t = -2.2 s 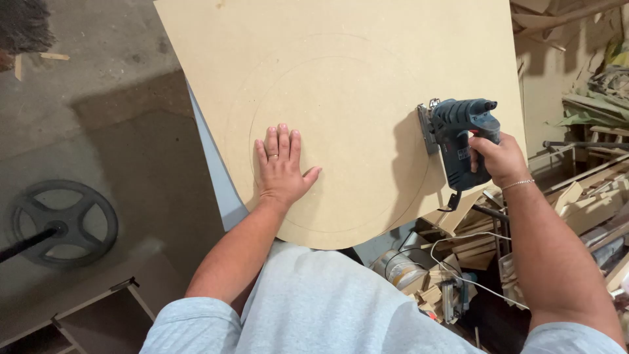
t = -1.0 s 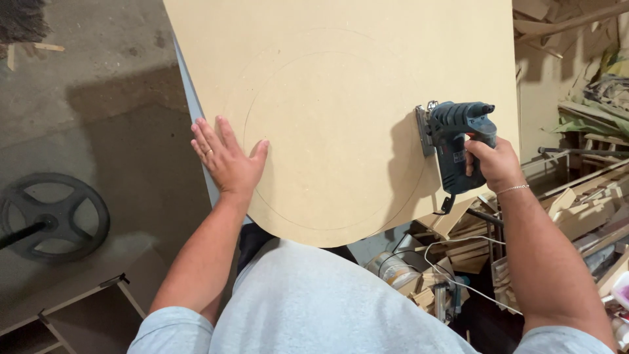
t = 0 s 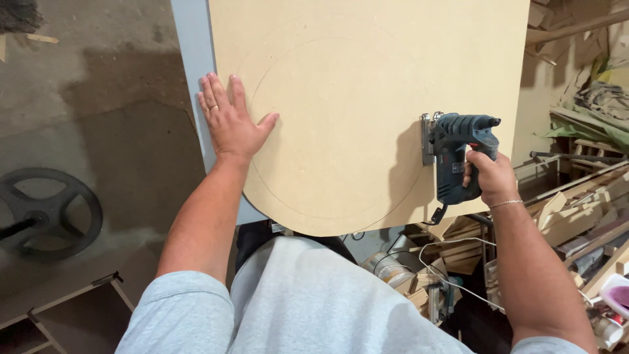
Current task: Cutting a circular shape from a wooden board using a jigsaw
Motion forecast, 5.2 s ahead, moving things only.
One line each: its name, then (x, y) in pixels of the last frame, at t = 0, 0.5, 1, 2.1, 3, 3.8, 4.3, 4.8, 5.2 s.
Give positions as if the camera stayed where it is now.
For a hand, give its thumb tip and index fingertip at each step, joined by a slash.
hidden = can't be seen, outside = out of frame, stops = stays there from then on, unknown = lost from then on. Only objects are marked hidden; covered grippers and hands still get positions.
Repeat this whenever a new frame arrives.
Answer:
light wooden board with drawn circle: (362, 90) (363, 92) (363, 92) (363, 92) (363, 92) (368, 91) (375, 88) stops
left hand: (276, 114)/(233, 75) (276, 114)/(233, 75) (276, 114)/(233, 75) (276, 114)/(233, 75) (276, 114)/(232, 75) (278, 109)/(237, 67) (283, 93)/(247, 45) stops

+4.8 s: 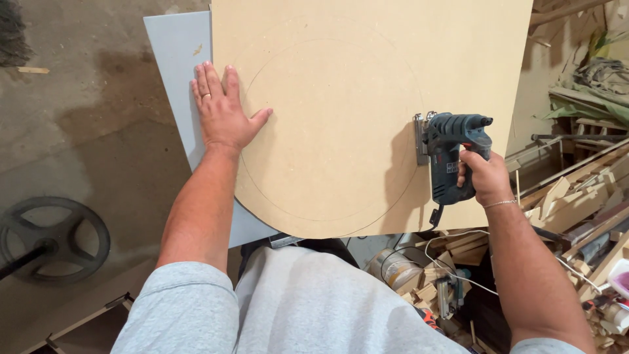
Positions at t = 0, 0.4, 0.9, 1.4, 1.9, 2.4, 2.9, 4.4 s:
left hand: (270, 110)/(229, 66) (271, 109)/(229, 66) (271, 110)/(230, 66) (271, 109)/(229, 65) (270, 109)/(230, 66) (271, 109)/(229, 66) (271, 109)/(229, 66) (283, 141)/(276, 122)
right hand: (462, 152)/(461, 160) (463, 151)/(462, 158) (464, 149)/(463, 155) (464, 147)/(465, 156) (464, 145)/(466, 155) (465, 144)/(466, 153) (464, 142)/(466, 153) (458, 136)/(459, 144)

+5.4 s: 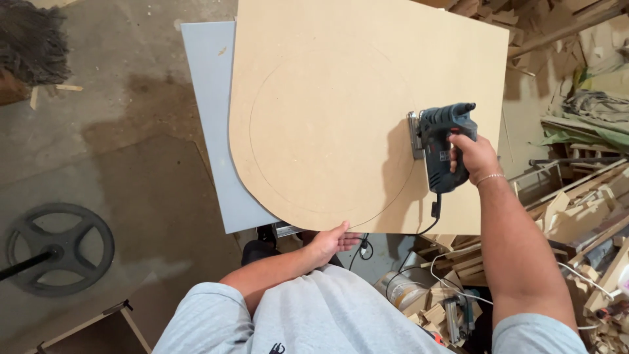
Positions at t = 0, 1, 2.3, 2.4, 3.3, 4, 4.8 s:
dark blue corded jigsaw: (444, 144) (442, 159) (438, 156) (439, 155) (442, 154) stops
light wooden board with drawn circle: (364, 116) (375, 128) (356, 121) stops
left hand: (347, 220)/(358, 231) (277, 128)/(268, 101) (269, 107)/(226, 86) (269, 106)/(226, 86) (273, 108)/(228, 86) (275, 108)/(230, 87) (279, 112)/(234, 89)
right hand: (449, 137)/(452, 146) (449, 151)/(452, 161) (445, 150)/(445, 158) (446, 151)/(445, 160) (451, 150)/(452, 158) stops

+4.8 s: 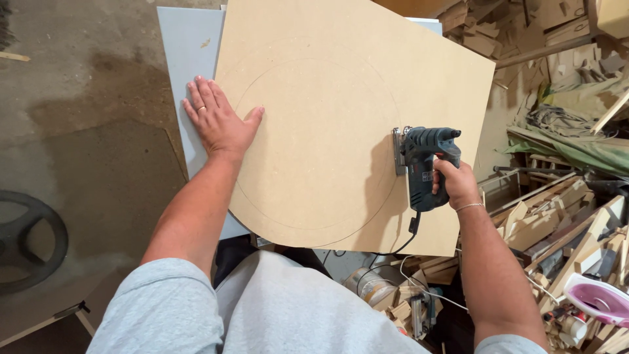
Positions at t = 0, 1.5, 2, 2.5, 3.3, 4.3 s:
dark blue corded jigsaw: (427, 164) (417, 188) (421, 190) (427, 189) (429, 187) (429, 182)
light wooden board with drawn circle: (349, 126) (342, 145) (353, 153) (362, 153) (360, 147) (360, 145)
left hand: (261, 113)/(211, 84) (301, 257)/(308, 261) (244, 174)/(213, 145) (267, 174)/(236, 140) (280, 145)/(244, 112) (280, 144)/(243, 112)
right hand: (434, 162)/(434, 170) (425, 188)/(426, 194) (426, 187)/(427, 202) (432, 187)/(432, 197) (436, 186)/(436, 195) (437, 180)/(438, 189)

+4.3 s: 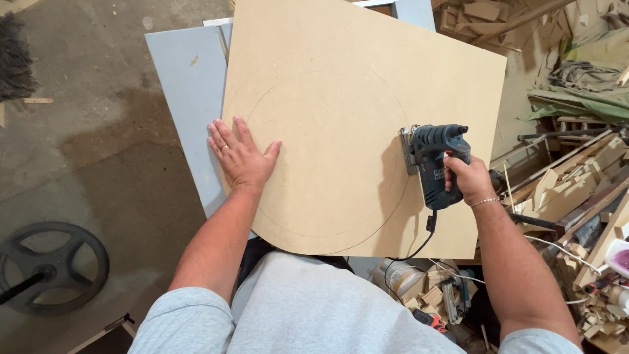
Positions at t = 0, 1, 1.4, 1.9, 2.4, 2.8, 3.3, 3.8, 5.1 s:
dark blue corded jigsaw: (436, 161) (437, 157) (437, 156) (438, 153) (438, 150) (437, 148) (438, 146) (438, 143) (436, 137)
right hand: (444, 158)/(446, 168) (445, 154)/(448, 165) (446, 154)/(448, 164) (447, 151)/(449, 162) (446, 148)/(449, 158) (445, 146)/(449, 157) (446, 144)/(449, 154) (445, 141)/(449, 152) (445, 136)/(449, 148)

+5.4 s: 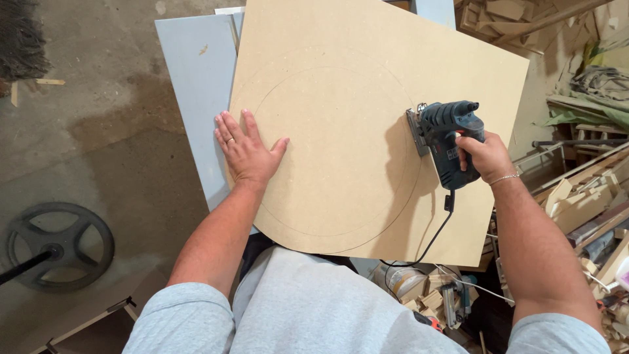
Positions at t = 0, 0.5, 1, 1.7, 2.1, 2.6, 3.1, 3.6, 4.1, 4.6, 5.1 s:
left hand: (285, 142)/(245, 112) (286, 142)/(246, 113) (286, 143)/(245, 113) (285, 143)/(246, 113) (286, 140)/(244, 111) (287, 137)/(245, 106) (288, 129)/(255, 93) (291, 125)/(253, 90) (286, 122)/(253, 90) (419, 263)/(414, 232) (373, 276)/(360, 281)
right hand: (457, 140)/(461, 153) (457, 138)/(461, 152) (457, 136)/(460, 150) (457, 133)/(461, 147) (458, 133)/(465, 151) (458, 134)/(463, 150) (459, 139)/(460, 151) (460, 137)/(465, 151) (459, 137)/(459, 145) (452, 136)/(452, 139) (454, 134)/(457, 139)

